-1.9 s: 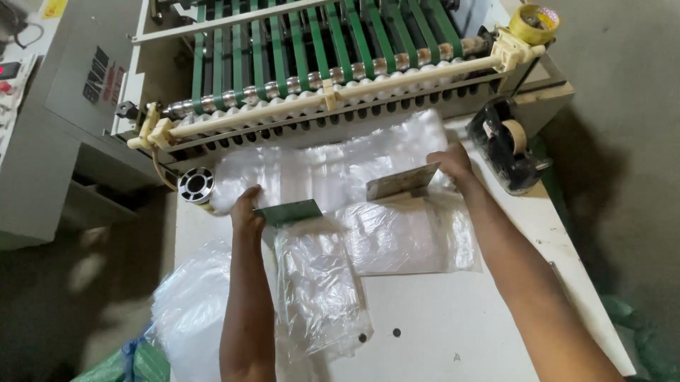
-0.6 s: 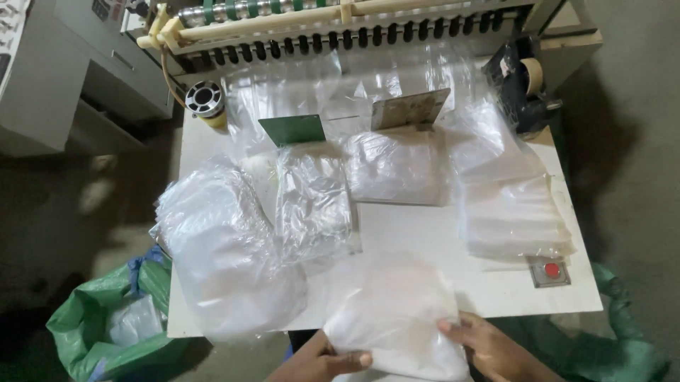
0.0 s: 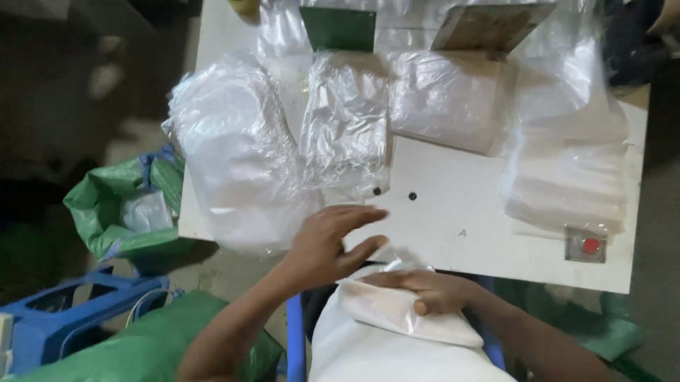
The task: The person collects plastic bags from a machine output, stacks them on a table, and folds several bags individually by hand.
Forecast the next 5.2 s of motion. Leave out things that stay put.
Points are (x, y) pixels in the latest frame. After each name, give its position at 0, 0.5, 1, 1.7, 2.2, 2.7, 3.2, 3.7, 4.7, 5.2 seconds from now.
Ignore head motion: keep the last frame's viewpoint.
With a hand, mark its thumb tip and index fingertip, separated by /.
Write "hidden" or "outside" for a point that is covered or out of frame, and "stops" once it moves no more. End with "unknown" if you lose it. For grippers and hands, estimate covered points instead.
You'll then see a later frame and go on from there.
stack of translucent plastic bags: (406, 308) (408, 291) (422, 233) (427, 225) (524, 209) (445, 242) (423, 249) (441, 249) (452, 195) (421, 191)
single clear plastic bag: hidden hidden hidden (245, 168) (388, 217) (417, 224) (421, 220) (438, 211) (446, 170) (442, 201)
left hand: (384, 249)/(387, 225) (395, 230)/(430, 254) (381, 245)/(383, 225) (260, 205)/(251, 210) (367, 202)/(377, 211) (382, 235)/(373, 218) (400, 225)/(389, 227) (391, 202)/(389, 202) (439, 220)/(440, 223) (502, 312)/(504, 305)
right hand: (420, 304)/(368, 278) (449, 312)/(402, 260) (433, 255)/(419, 219) (433, 234)/(434, 215) (511, 220)/(531, 210) (441, 268)/(440, 240) (449, 282)/(435, 237) (466, 275)/(457, 245) (467, 212)/(467, 206) (465, 172)/(449, 174)

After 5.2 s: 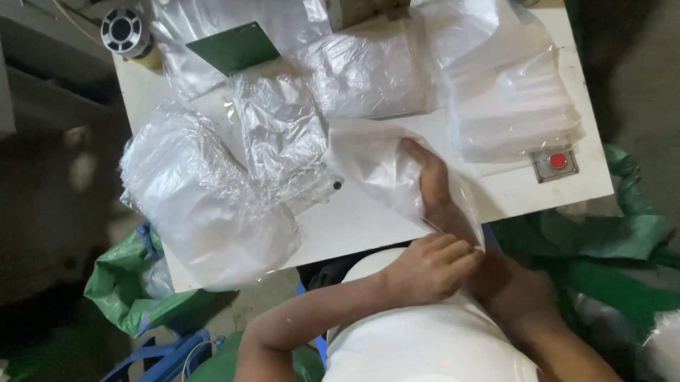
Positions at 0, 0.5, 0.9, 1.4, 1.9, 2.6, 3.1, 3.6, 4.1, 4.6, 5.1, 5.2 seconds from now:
stack of translucent plastic bags: (388, 172) (388, 193) (384, 195) (368, 195) stops
stack of translucent plastic bags: (494, 72) (494, 72) (494, 72) (494, 72) (510, 78) (409, 277) (394, 295) (412, 175) (394, 214) (442, 183) (419, 221) (416, 216)
single clear plastic bag: (404, 175) (396, 190) (407, 190) (376, 193) stops
single clear plastic bag: hidden hidden hidden hidden hidden hidden hidden hidden (243, 221) (273, 210) (381, 189) (365, 206)
left hand: (472, 265)/(476, 258) (394, 207)/(373, 167) (372, 212)/(361, 178) (349, 219)/(341, 201) (377, 203)/(350, 178) (369, 277)/(397, 283) (390, 267)/(421, 244) (359, 219)/(359, 202) (277, 223)/(262, 212) (266, 230)/(279, 219) (305, 218)/(351, 201) (343, 227)/(336, 213)
right hand: (410, 141)/(402, 147) (448, 160)/(443, 151) (337, 234)/(337, 180) (535, 58)/(543, 47) (521, 55)/(533, 26) (439, 291)/(379, 254) (493, 307)/(379, 262) (404, 205)/(409, 179) (400, 235)/(386, 201) (441, 200)/(436, 169) (423, 242)/(411, 217) (421, 240)/(406, 215)

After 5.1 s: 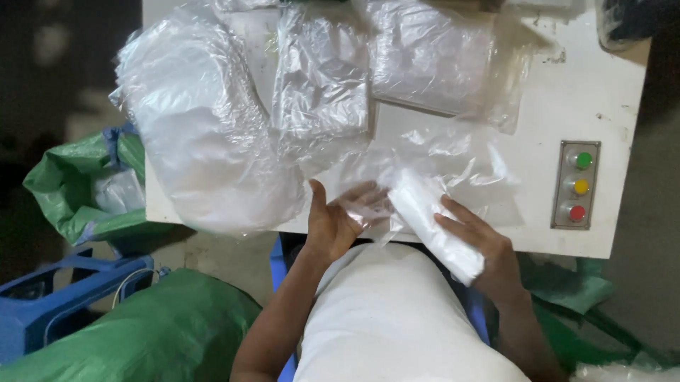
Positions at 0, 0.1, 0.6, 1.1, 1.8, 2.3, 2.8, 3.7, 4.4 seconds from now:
stack of translucent plastic bags: (425, 186) (425, 186) (425, 186) (425, 186) (425, 186) (425, 186) (425, 186) (425, 186) (406, 189)
stack of translucent plastic bags: (436, 225) (431, 219) (427, 225) (473, 189) (440, 160) (452, 190) (459, 181) (449, 184) (447, 54)
single clear plastic bag: (452, 189) (452, 189) (452, 189) (452, 189) (452, 189) (452, 189) (452, 189) (452, 189) (420, 190)
single clear plastic bag: (409, 180) (386, 192) (414, 236) (443, 190) (459, 173) (452, 194) (481, 187) (459, 186) (465, 61)
left hand: (321, 184)/(370, 182) (358, 207)/(350, 189) (383, 209)/(374, 203) (421, 206)/(427, 205) (494, 280)/(499, 277) (448, 223)/(455, 185) (434, 187)/(438, 152) (422, 183)/(405, 139) (365, 208)/(352, 212)
right hand: (442, 249)/(439, 220) (438, 246)/(432, 217) (464, 261)/(429, 207) (486, 201)/(495, 177) (485, 174)/(473, 171) (507, 185)/(496, 177) (404, 184)/(437, 136) (472, 167)/(493, 151) (414, 167)/(412, 133)

